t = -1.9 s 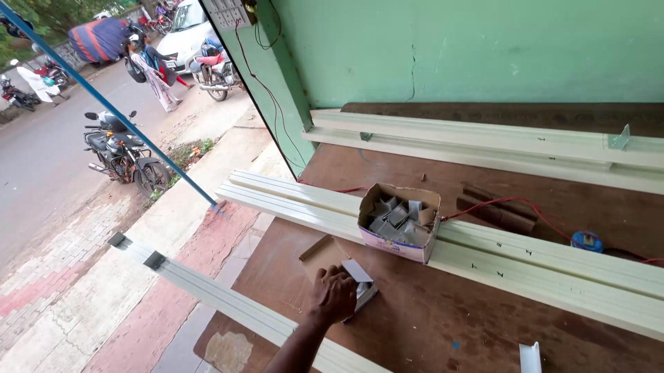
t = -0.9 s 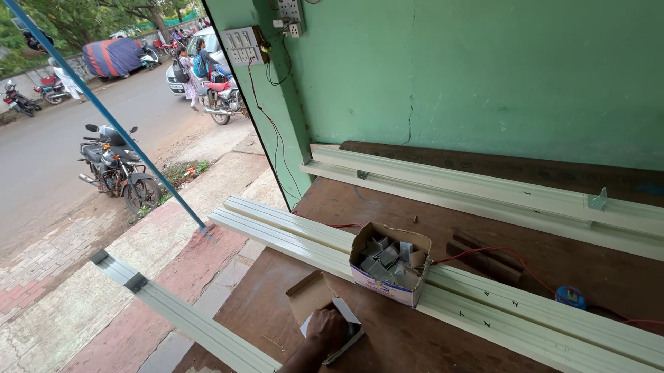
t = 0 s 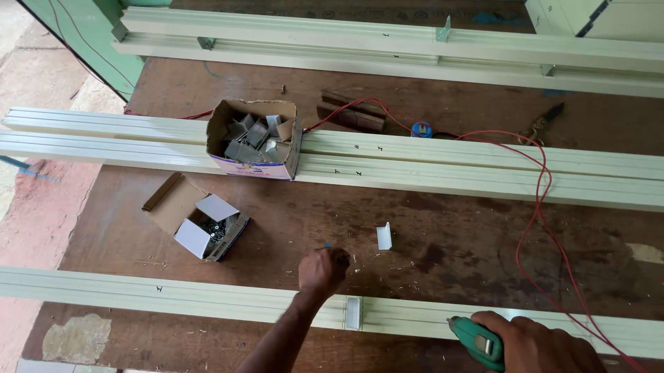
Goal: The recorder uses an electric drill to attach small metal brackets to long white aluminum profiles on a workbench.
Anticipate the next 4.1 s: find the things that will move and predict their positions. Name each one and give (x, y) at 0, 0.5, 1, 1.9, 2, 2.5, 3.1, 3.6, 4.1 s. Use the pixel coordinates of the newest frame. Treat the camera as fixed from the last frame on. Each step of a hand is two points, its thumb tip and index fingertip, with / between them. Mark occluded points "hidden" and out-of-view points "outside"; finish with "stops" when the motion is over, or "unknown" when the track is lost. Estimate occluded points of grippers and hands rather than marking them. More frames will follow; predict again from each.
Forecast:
green electric drill: (481, 343) (480, 358) (449, 360) (470, 364) (471, 366) (474, 370) outside (496, 359) (523, 336)
small screw: hidden (349, 279) (362, 302) (367, 288) (371, 288) (377, 289) (380, 293) (398, 304) (421, 300)
left hand: (345, 259)/(348, 260) (349, 281)/(350, 279) (358, 301)/(361, 298) (345, 341)/(346, 279) (347, 332)/(347, 288) (346, 311)/(333, 295) (351, 330)/(329, 296) (350, 332)/(344, 297) (353, 339)/(353, 292)
right hand: (476, 371)/(476, 318) outside/(484, 330) outside/(470, 347) outside/(486, 341) outside/(485, 339) outside/(493, 349) outside/(491, 349) (532, 365)/(512, 338) (563, 336)/(542, 309)

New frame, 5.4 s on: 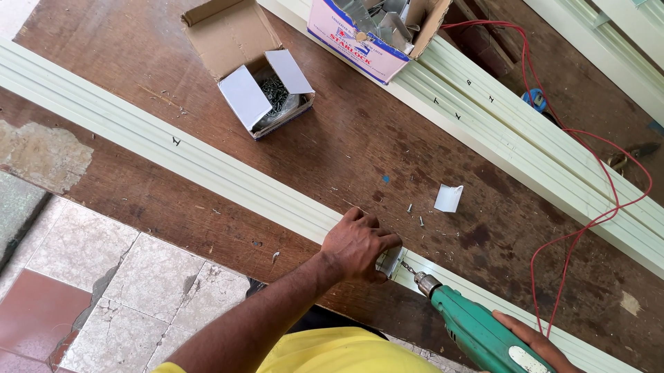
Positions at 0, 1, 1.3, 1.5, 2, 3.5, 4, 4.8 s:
green electric drill: (479, 334) (474, 329) (464, 310) (469, 312) (466, 306) (483, 287) (488, 347) (488, 357)
small metal angle bracket: (390, 261) (391, 261) (392, 260) (396, 262) (395, 261) (403, 266) stops
small screw: (421, 221) (421, 221) (421, 221) (421, 221) (421, 221) (421, 221) (413, 241) (404, 258)
left hand: (383, 283)/(397, 240) (384, 284)/(397, 243) (384, 283)/(399, 243) (387, 282)/(397, 245) (388, 284)/(396, 247) (386, 286)/(403, 236) (408, 227)/(412, 229) (380, 277)/(399, 220)
right hand: (512, 344)/(497, 312) (474, 362)/(485, 306) (481, 355)/(463, 282) (485, 360)/(456, 278) (469, 356)/(441, 282) (472, 310)/(494, 268) outside/(530, 336) outside/(503, 333)

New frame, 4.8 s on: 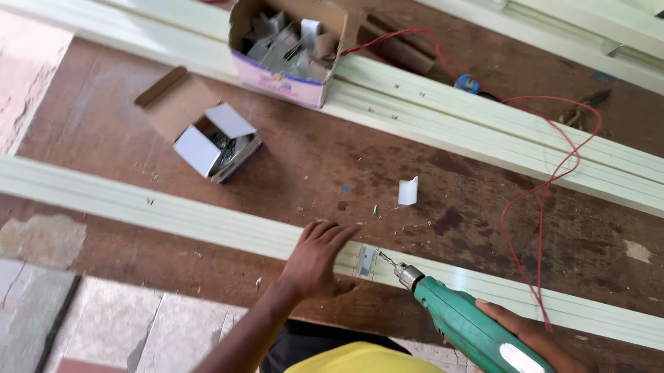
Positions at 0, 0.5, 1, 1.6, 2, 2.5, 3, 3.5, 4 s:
green electric drill: (473, 329) (454, 327) (438, 327) (431, 322) (425, 319) (414, 309) (470, 345) (473, 348) (480, 348)
small screw: (382, 254) (383, 272) (379, 274) (377, 282) (373, 273) hidden hidden hidden hidden
small screw: (375, 209) (375, 209) (375, 209) (375, 209) (375, 209) (375, 209) (382, 214) (396, 194) (418, 237)
left hand: (354, 275)/(355, 218) (365, 280)/(373, 239) (366, 281)/(372, 240) (368, 284)/(372, 246) (364, 285)/(372, 246) (359, 282)/(370, 247) (387, 221)/(370, 212) (398, 200)/(395, 192) (401, 217)/(408, 228)
right hand: (511, 348)/(486, 303) (468, 351)/(460, 293) (446, 353)/(437, 298) (443, 343)/(428, 317) (417, 342)/(412, 306) (415, 349)/(405, 288) outside/(488, 327) outside/(490, 329) outside/(497, 324)

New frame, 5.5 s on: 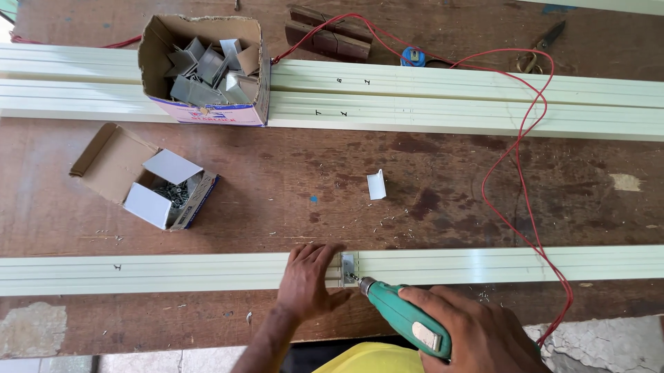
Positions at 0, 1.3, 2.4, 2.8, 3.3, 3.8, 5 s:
green electric drill: (410, 318) (410, 304) (408, 322) (409, 317) (436, 320) (443, 321) (400, 315)
left hand: (351, 291)/(341, 239) (345, 283)/(347, 248) (355, 287)/(344, 249) (351, 291)/(353, 256) (343, 290)/(337, 292) (321, 257)/(329, 247) (347, 291)/(348, 243)
right hand: (430, 356)/(407, 289) (423, 322)/(395, 298) (416, 351)/(397, 295) (430, 356)/(407, 290) (450, 357)/(439, 293) (455, 360)/(444, 292) (386, 337)/(373, 303)

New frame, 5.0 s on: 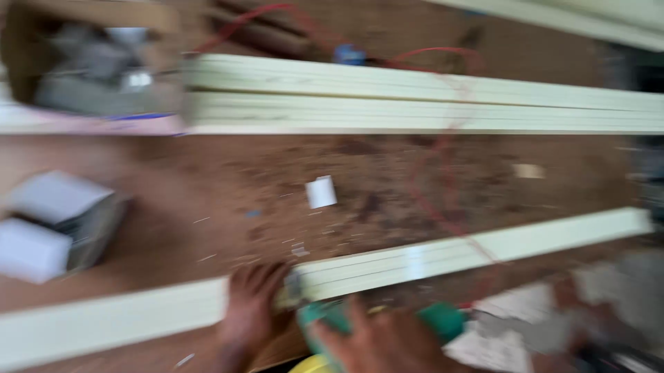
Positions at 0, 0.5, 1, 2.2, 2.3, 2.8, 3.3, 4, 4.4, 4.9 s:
green electric drill: (348, 329) hidden hidden (403, 293) (420, 294) (468, 281) (477, 281) (498, 289) (429, 263) (438, 267)
small cardboard box of screws: (54, 226) (54, 226) (54, 226) (54, 226) (54, 226) (54, 226) (54, 226) (54, 226) (54, 226) (18, 196)
long white aluminum profile: (311, 282) (311, 282) (173, 274) (177, 293) (183, 294) (215, 287) (279, 293) stops
small metal angle bracket: (321, 192) (321, 192) (321, 192) (321, 192) (321, 192) (321, 192) (364, 201) (416, 260) (403, 268) (411, 266)

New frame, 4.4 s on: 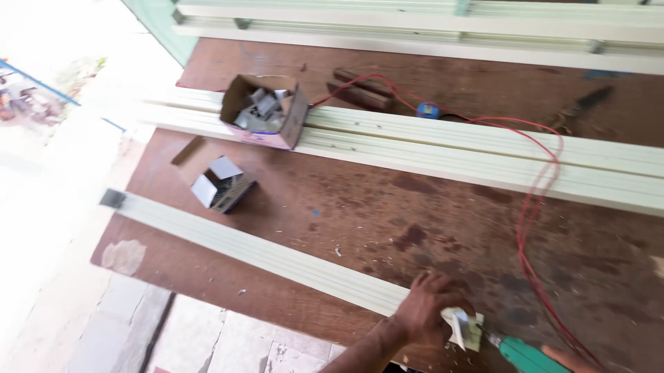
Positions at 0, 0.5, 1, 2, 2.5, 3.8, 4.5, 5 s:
green electric drill: (529, 358) (538, 367) outside outside outside outside outside (615, 367)
small cardboard box of screws: (218, 182) (219, 176) (335, 199) (389, 224) stops
small metal angle bracket: (456, 325) (470, 330) (470, 330) (470, 330) (470, 330) (473, 312) (480, 290) (483, 292)
left hand: (440, 321)/(468, 315) (235, 179)/(231, 182) (356, 218)/(360, 213) (400, 251)/(401, 242) (458, 296)/(454, 284) (474, 333)/(477, 286) (476, 310)/(484, 261) (479, 314)/(482, 261)
right hand: outside/(568, 333) (557, 341)/(542, 312) outside/(563, 361) outside/(552, 355) outside/(567, 369) outside/(600, 343) outside/(627, 344) outside/(625, 341)

